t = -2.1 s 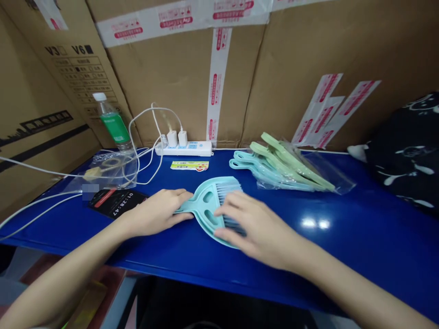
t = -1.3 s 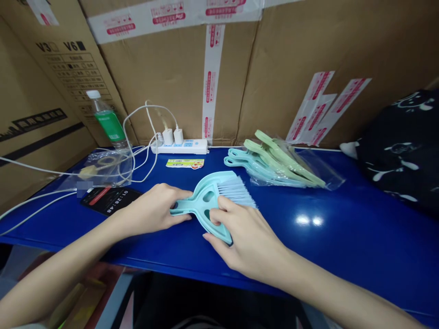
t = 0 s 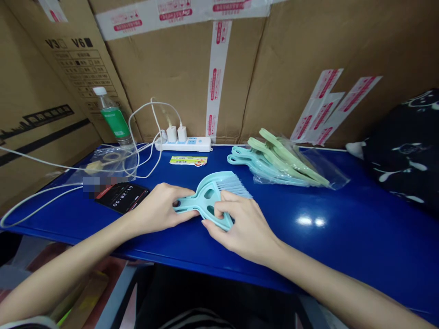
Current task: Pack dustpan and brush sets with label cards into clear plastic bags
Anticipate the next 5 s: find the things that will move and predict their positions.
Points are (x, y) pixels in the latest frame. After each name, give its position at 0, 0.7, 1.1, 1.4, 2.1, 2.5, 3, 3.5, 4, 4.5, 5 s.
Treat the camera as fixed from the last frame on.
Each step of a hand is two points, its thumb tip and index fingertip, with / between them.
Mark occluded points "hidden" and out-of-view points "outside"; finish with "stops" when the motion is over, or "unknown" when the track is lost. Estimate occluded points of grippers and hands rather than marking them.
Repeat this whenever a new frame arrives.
light blue dustpan: (218, 178) (200, 167) (221, 154) (227, 150) (230, 148) stops
light blue hand brush: (219, 196) (246, 194) (259, 193) (254, 191) (243, 187) (245, 197) (251, 195) (248, 192) stops
green dustpan: (293, 157) (293, 157) (293, 157) (293, 157) (293, 157) (293, 157) (293, 157) (313, 148) (310, 145) (308, 150) (223, 167)
green brush with grey bristles: (289, 153) (289, 153) (289, 153) (289, 153) (289, 153) (289, 153) (289, 153) (307, 143) (304, 141) (304, 147) (229, 158)
clear plastic bag: (319, 164) (319, 164) (319, 164) (319, 164) (319, 164) (319, 164) (331, 167) (342, 164) (342, 165) (314, 155) (252, 156)
left hand: (200, 210)/(196, 209) (177, 162)/(181, 153) (200, 147)/(204, 142) (206, 145)/(211, 141) (207, 143)/(215, 136) (204, 153)/(214, 145) (221, 184)/(238, 182) (219, 170)/(229, 168) (221, 158)/(219, 161) (217, 163)/(216, 164) (205, 164)/(209, 159)
right hand: (204, 222)/(224, 228) (231, 208)/(242, 224) (237, 207)/(242, 217) (230, 204)/(237, 213) (225, 201)/(228, 194) (241, 174)/(241, 172) (263, 167)/(263, 148) (264, 163)/(277, 145) (272, 153)/(283, 138) (301, 153)/(292, 156) (234, 183)/(222, 184)

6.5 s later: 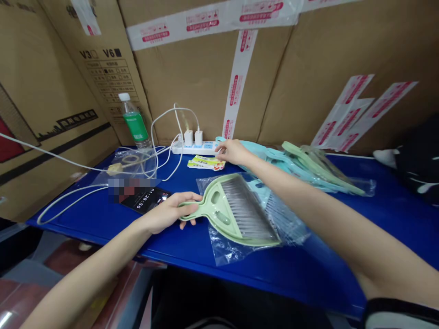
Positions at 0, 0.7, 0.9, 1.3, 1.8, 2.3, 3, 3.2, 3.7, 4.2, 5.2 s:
green dustpan: (232, 228) (236, 226) (241, 224) (254, 243) (258, 219) (253, 228) (259, 226) (263, 173) (247, 148) (239, 147) (257, 153)
green brush with grey bristles: (232, 208) (235, 203) (239, 199) (244, 215) (252, 196) (246, 201) (253, 200) (260, 195) (280, 189) (274, 191) (282, 204)
clear plastic bag: (237, 239) (230, 239) (231, 237) (239, 254) (162, 172) (134, 165) (137, 162) stops
left hand: (206, 207)/(205, 204) (202, 199)/(197, 201) (204, 197)/(198, 200) (214, 194)/(199, 207) (136, 159)/(131, 176) (142, 143)/(130, 154) (222, 200)/(220, 190) (236, 205)/(232, 192) (215, 146)/(214, 140) (215, 131)/(217, 132) (233, 140)/(239, 139)
right hand: (218, 156)/(213, 154) (276, 174)/(266, 176) (263, 188)/(255, 185) (263, 202)/(247, 191) (270, 189)/(254, 179) (263, 192)/(250, 183) (283, 184)/(269, 184) (250, 227)/(262, 228) (275, 201)/(279, 210) (259, 203)/(266, 202) (298, 168)/(291, 172)

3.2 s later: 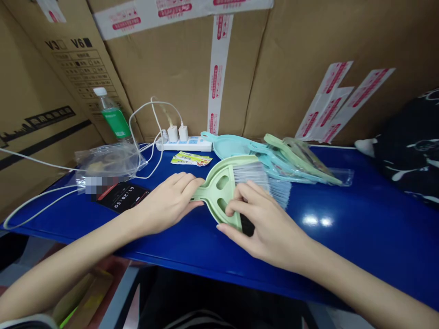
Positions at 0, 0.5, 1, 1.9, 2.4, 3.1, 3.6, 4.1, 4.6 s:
green dustpan: (226, 168) (217, 143) (217, 143) (236, 148) (233, 147) (226, 148) stops
green brush with grey bristles: (232, 191) (252, 183) (252, 185) (261, 198) stops
green dustpan: (302, 160) (302, 160) (302, 160) (302, 160) (286, 140) (309, 155) (281, 154) (216, 203) (212, 215)
green brush with grey bristles: (302, 154) (302, 154) (302, 154) (302, 154) (281, 139) (310, 149) (278, 141) (211, 182) (210, 193)
clear plastic bag: (338, 173) (338, 173) (338, 173) (338, 173) (350, 173) (317, 158) (288, 160) (210, 213) (205, 228)
yellow label card: hidden hidden hidden hidden hidden (322, 152) (301, 149) (232, 180) (232, 192)
left hand: (206, 202)/(206, 189) (190, 142)/(191, 136) (195, 127)/(198, 128) (215, 135)/(222, 134) (211, 139)/(216, 137) (283, 143)/(284, 138) (242, 142)/(239, 136) (169, 188)/(178, 176) (167, 195)/(175, 182)
right hand: (218, 224)/(230, 224) (244, 197)/(251, 205) (235, 198)/(243, 197) (276, 162)/(270, 166) (286, 152)/(280, 155) unknown

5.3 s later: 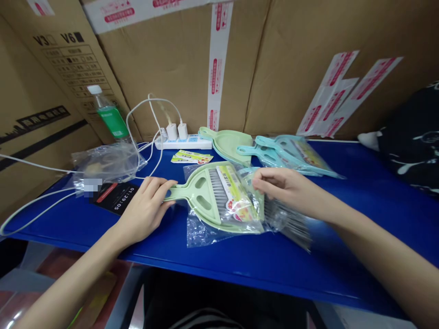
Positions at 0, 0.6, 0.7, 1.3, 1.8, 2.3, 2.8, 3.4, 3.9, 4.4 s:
light blue hand brush: (250, 171) (250, 171) (250, 171) (220, 177) (255, 206) (250, 212) (257, 195) stops
green brush with grey bristles: (287, 222) (287, 222) (287, 222) (258, 208) (271, 207) (269, 217) (272, 207) (272, 220) (276, 195) (276, 197)
green dustpan: (218, 218) (198, 240) (189, 254) (174, 260) (187, 256) (187, 259) (195, 256) (193, 242) (193, 242) (196, 245)
green brush with grey bristles: (214, 195) (197, 212) (188, 223) (174, 228) (186, 223) (187, 224) (194, 221) (192, 211) (191, 211) (194, 213)
clear plastic bag: (211, 229) (196, 255) (187, 267) (170, 273) (184, 272) (183, 273) (191, 270) (188, 254) (189, 255) (192, 258)
yellow label card: (236, 193) (249, 176) (216, 157) (192, 158) stops
bagged blue dustpan and brush set: (295, 152) (295, 152) (295, 152) (295, 152) (295, 152) (295, 152) (290, 147) (311, 151) stops
left hand: (170, 197)/(176, 185) (149, 218)/(159, 202) (138, 230)/(149, 212) (125, 237)/(137, 218) (131, 231)/(144, 211) (130, 233)/(143, 211) (139, 226)/(151, 207) (138, 221)/(150, 201) (137, 221)/(148, 200) (141, 221)/(152, 200)
right hand: (250, 180)/(258, 194) (248, 169)/(233, 149) (220, 151)/(208, 137) (215, 184)/(209, 169) (231, 186)/(222, 177) (232, 183)/(224, 175) (267, 167)/(260, 159) (232, 199)/(235, 187) (247, 171)/(241, 170) (246, 173)/(241, 172)

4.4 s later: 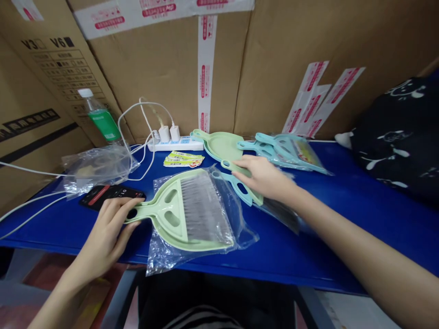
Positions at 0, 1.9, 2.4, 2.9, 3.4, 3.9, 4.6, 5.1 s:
green brush with grey bristles: (261, 194) (269, 210) (269, 210) (269, 210) (269, 210) (269, 210) (269, 210) (259, 194)
green dustpan: (185, 239) (216, 208) (214, 215) (219, 162) (235, 143) (219, 144) (227, 146) (229, 146)
green brush with grey bristles: (184, 210) (206, 187) (204, 193) (219, 179) (252, 168) (261, 176) (268, 188) (283, 192)
clear plastic bag: (181, 251) hidden (93, 163) stops
right hand: (233, 172)/(230, 172) (224, 176)/(217, 171) (222, 181)/(214, 175) (215, 195)/(220, 200) (245, 168)/(252, 177) (256, 187)/(255, 189) (246, 180)/(260, 185) (282, 152)/(282, 149)

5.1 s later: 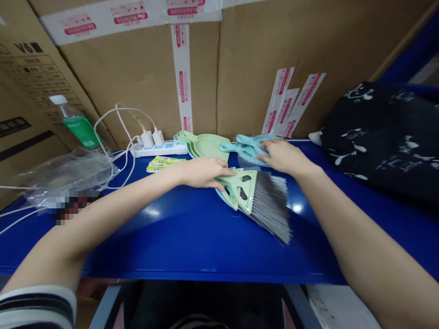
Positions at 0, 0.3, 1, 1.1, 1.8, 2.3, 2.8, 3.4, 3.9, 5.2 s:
light blue hand brush: (226, 198) (224, 196) (225, 196) (225, 197) (208, 187) (195, 180) stops
green brush with grey bristles: (235, 196) (235, 197) (237, 196) (236, 196) (222, 190) (222, 190) (222, 190) (238, 202) (230, 198) (230, 198)
green brush with grey bristles: (254, 193) (250, 192) (251, 193) (251, 193) (241, 181) (241, 181) (241, 181) (245, 193) (237, 192) (237, 192)
bagged blue dustpan and brush set: (264, 149) (261, 148) (261, 148) (260, 147) (186, 182) (176, 192) (173, 200) (161, 204) (169, 212) (166, 216)
left hand: (225, 187)/(236, 178) (216, 185)/(222, 179) (220, 183)/(225, 174) (222, 184)/(224, 173) (161, 192)/(167, 176) (147, 204)/(156, 187) (137, 216)/(148, 197) (120, 227)/(133, 205) (127, 228)/(143, 208) (120, 236)/(138, 212)
right hand: (259, 154)/(260, 150) (257, 154)/(258, 149) (262, 151)/(256, 151) (261, 149)/(254, 149) (203, 189)/(202, 184) (203, 195)/(212, 203) (204, 187)/(211, 196) (223, 187)/(223, 179) (217, 177)/(205, 180) (188, 198)/(185, 197)

